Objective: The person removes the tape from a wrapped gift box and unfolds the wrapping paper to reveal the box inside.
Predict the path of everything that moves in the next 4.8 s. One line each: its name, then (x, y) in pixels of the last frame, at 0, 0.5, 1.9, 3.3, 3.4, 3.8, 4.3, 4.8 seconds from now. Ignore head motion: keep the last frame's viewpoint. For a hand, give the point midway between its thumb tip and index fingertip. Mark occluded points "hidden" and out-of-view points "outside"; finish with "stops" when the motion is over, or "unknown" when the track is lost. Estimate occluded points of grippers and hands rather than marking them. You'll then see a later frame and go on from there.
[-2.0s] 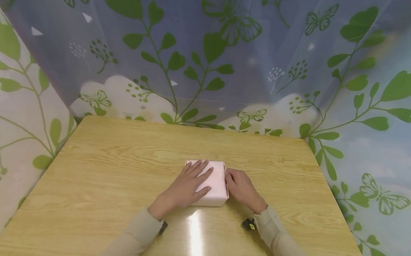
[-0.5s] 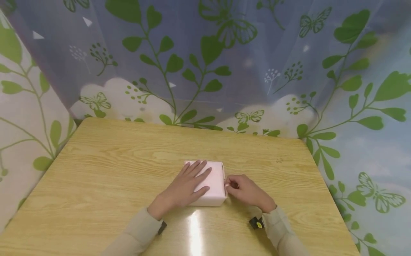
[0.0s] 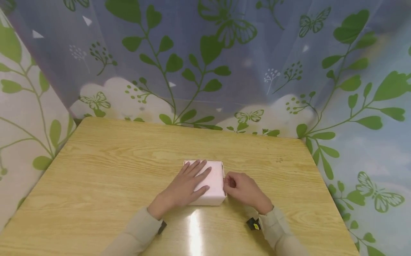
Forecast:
pink wrapping paper: (209, 183) (209, 183) (209, 183) (212, 187) (211, 189) (208, 199) (211, 201) (210, 195)
right hand: (225, 183) (224, 182) (221, 171) (217, 174) (218, 177) (223, 200) (217, 178) (216, 180)

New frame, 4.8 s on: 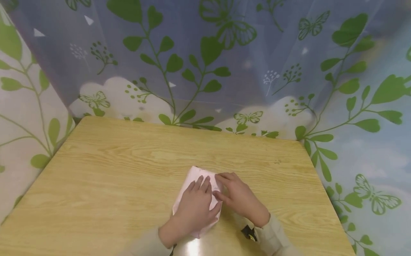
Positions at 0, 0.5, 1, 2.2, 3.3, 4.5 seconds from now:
pink wrapping paper: (209, 196) (195, 183) (197, 181) stops
right hand: (214, 181) (219, 188) (221, 184) (223, 181) (229, 175) (214, 178)

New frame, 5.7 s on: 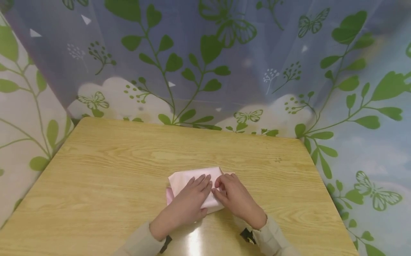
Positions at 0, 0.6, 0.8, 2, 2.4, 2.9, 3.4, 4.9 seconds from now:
right hand: (214, 187) (214, 192) (213, 193) (213, 191) (214, 190) (214, 190) (215, 188) (208, 198)

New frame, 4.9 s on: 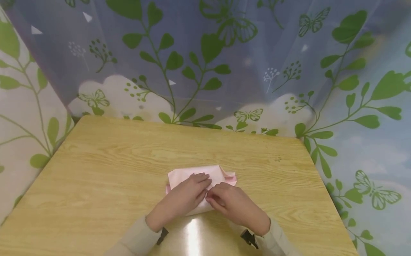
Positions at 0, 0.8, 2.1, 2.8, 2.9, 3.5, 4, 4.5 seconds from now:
left hand: (209, 184) (218, 197) (201, 157) (209, 159) (210, 159) (221, 160) (205, 159) (204, 158)

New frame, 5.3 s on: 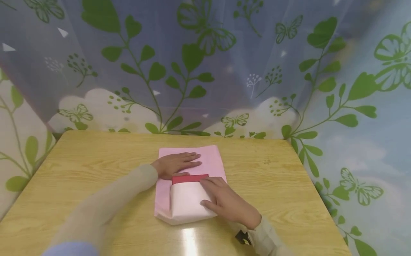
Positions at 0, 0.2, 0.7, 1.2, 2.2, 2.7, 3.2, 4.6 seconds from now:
pink wrapping paper: (190, 188) (190, 193) (191, 203) (194, 210) (192, 213) (189, 211) (191, 210) (193, 214)
right hand: (201, 188) (203, 190) (212, 208) (223, 231) (178, 246) (175, 244) (202, 238) (211, 239)

